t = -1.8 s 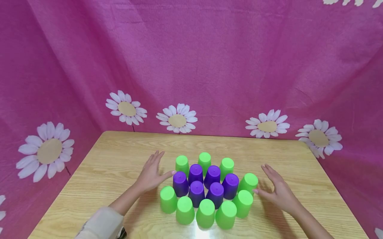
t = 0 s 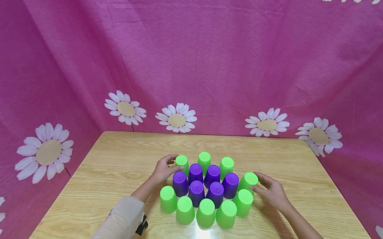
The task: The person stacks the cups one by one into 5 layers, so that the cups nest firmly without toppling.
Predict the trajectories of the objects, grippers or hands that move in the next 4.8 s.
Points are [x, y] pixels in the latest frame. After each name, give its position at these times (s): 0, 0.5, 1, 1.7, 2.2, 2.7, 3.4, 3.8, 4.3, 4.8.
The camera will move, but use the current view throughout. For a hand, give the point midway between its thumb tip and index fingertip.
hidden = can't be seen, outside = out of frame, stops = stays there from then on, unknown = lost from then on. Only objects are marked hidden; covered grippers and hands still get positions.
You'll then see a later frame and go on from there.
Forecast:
green plastic cup: [183, 163] [182, 164] [181, 162] [182, 158] [184, 156] stops
green plastic cup: [248, 183] [248, 183] [248, 183] [248, 183] [248, 183] [249, 182] [250, 180] [250, 178] [254, 171] [253, 162]
left hand: [184, 159] [185, 160] [184, 157] [185, 150] [187, 149] [189, 149] [188, 148] [185, 148] [182, 145] [179, 147]
right hand: [252, 176] [251, 176] [250, 176] [250, 177] [250, 178] [250, 177] [252, 175] [252, 171] [256, 164] [255, 156]

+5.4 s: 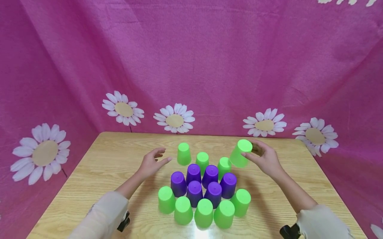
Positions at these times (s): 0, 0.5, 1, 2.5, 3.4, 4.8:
green plastic cup: [241, 153] [229, 147] [218, 144] [204, 142] [199, 147] [192, 153]
left hand: [172, 152] [172, 157] [172, 172] [168, 194] stops
right hand: [244, 146] [232, 141] [221, 138] [207, 137] [202, 141] [195, 147]

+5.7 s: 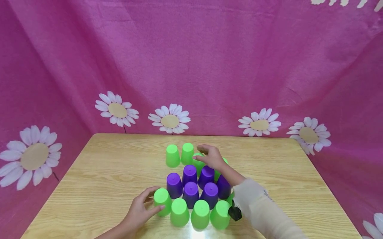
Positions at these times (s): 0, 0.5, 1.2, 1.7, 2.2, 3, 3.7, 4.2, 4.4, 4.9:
green plastic cup: [162, 201] [162, 201] [157, 194] [153, 185] [154, 176] [158, 166] [167, 156] [179, 152] [185, 151] [194, 145]
green plastic cup: [198, 163] [198, 163] [199, 162] [199, 162] [200, 161] [203, 155] [209, 151] [214, 147] [216, 147] [220, 146]
left hand: [166, 193] [166, 193] [159, 186] [156, 177] [157, 169] [161, 159] [169, 150] [181, 145] [187, 145] [197, 138]
right hand: [198, 150] [199, 154] [200, 155] [199, 157] [201, 155] [207, 148] [214, 143] [219, 140] [220, 140] [223, 138]

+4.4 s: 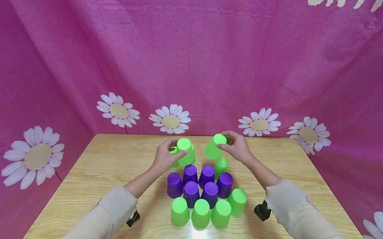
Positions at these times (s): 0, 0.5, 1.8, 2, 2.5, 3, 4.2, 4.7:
green plastic cup: [186, 151] [194, 145] [203, 145] [203, 147] [204, 152] stops
left hand: [187, 144] [197, 138] [205, 140] [206, 142] [207, 146] [207, 147] [205, 145] [203, 138]

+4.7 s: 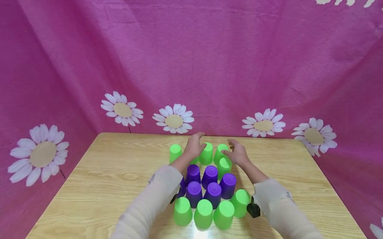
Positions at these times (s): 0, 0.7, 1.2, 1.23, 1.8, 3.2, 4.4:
green plastic cup: [224, 167] [224, 167] [224, 167] [224, 167] [224, 167] [224, 167] [233, 163]
left hand: [207, 138] [201, 138] [195, 141] [195, 142] [188, 149] [181, 172] [187, 196]
right hand: [226, 144] [231, 148] [229, 154] [229, 154] [227, 161] [226, 161] [236, 155]

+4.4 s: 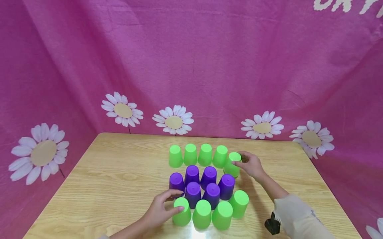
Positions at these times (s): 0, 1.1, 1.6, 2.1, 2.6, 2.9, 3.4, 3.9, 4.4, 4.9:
green plastic cup: [182, 211] [182, 211] [182, 211] [180, 210] [175, 205] [171, 201] [161, 195] [157, 189] [156, 181] [156, 170]
left hand: [186, 196] [188, 202] [188, 202] [186, 201] [182, 197] [177, 193] [167, 187] [163, 180] [162, 173] [161, 163]
right hand: [235, 156] [237, 151] [238, 151] [243, 151] [247, 152] [248, 153] [247, 159] [245, 167] [242, 179] [240, 189]

